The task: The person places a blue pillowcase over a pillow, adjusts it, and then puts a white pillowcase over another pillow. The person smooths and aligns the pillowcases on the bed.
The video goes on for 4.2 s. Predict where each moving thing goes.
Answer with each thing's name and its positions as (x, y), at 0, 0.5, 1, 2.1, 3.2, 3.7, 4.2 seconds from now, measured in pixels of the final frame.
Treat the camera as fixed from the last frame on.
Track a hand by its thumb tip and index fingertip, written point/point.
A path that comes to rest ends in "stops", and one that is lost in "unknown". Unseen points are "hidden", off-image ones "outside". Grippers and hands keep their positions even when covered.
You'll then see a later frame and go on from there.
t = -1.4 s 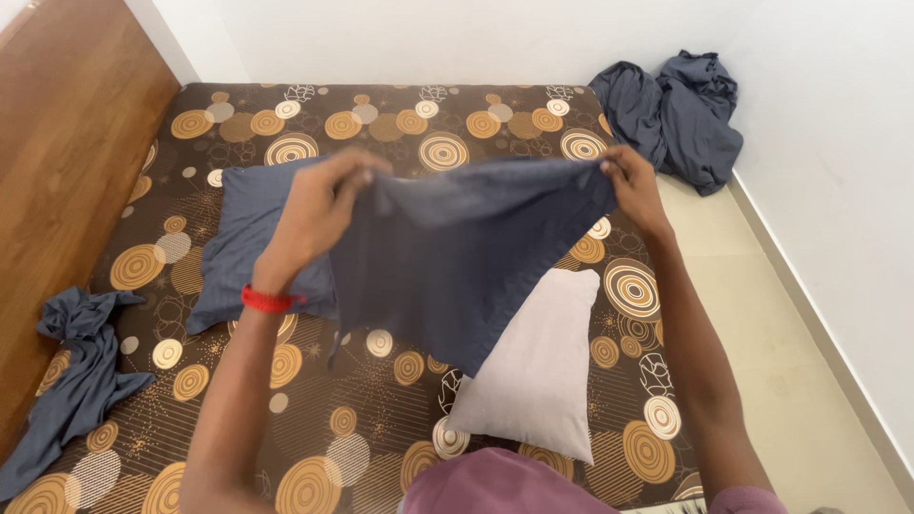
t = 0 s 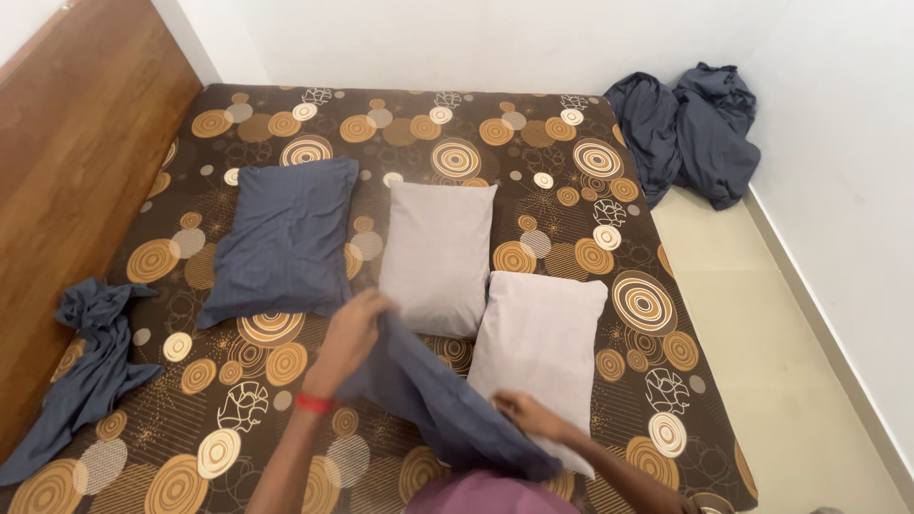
blue pillowcase with logo: (436, 400) (396, 354) (386, 373) (421, 294) (518, 213) (594, 261) (667, 103)
left hand: (373, 314)/(396, 307) (406, 277)/(419, 265) (392, 283)/(401, 273) (392, 252)/(408, 221) (404, 149)/(421, 112) (502, 166)/(517, 163) (541, 62)/(547, 42)
right hand: (498, 408)/(489, 409) (430, 281)/(420, 278) (412, 310)/(397, 293) (495, 251)/(475, 233) (691, 161)/(678, 151) (691, 237)/(688, 239) (774, 106)/(796, 105)

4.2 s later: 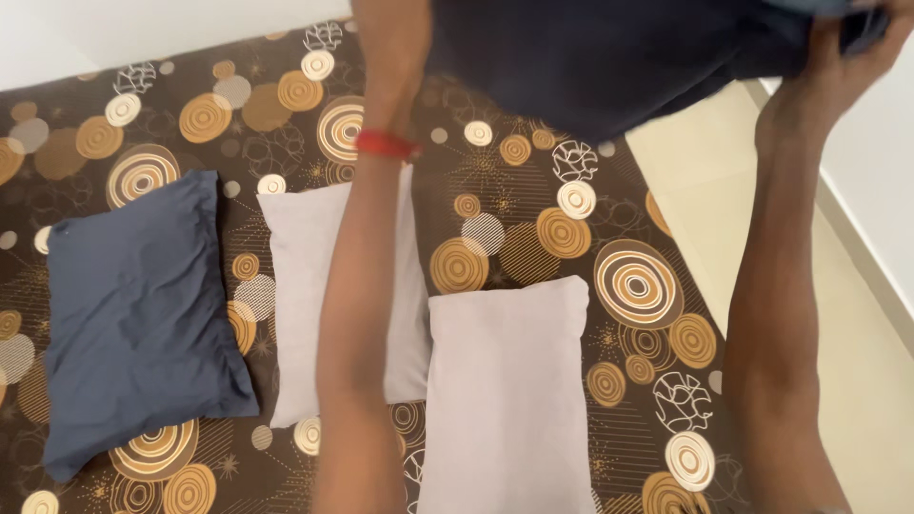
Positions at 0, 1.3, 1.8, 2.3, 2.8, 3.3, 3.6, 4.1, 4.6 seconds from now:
blue pillowcase with logo: (614, 50) (508, 190) (517, 205) (519, 213) (515, 231) (502, 251) (510, 251) (502, 276) (509, 279)
white pillow: (507, 407) (507, 407) (501, 415) (506, 431) (508, 446) (496, 442) (498, 443) (489, 459) (487, 462)
left hand: (388, 3)/outside (412, 279)/(415, 260) (426, 311)/(424, 307) (421, 336)/(417, 326) (427, 346)/(422, 339) (433, 348)/(428, 344) (431, 333)/(425, 325) (429, 326)/(428, 316) (430, 317)/(428, 317)
right hand: (802, 26)/(842, 19) (578, 288)/(582, 277) (587, 319)/(591, 301) (596, 312)/(592, 306) (592, 339)/(592, 325) (582, 330)/(585, 326) (591, 332)/(592, 323) (583, 326)/(590, 332) (601, 323)/(599, 321)

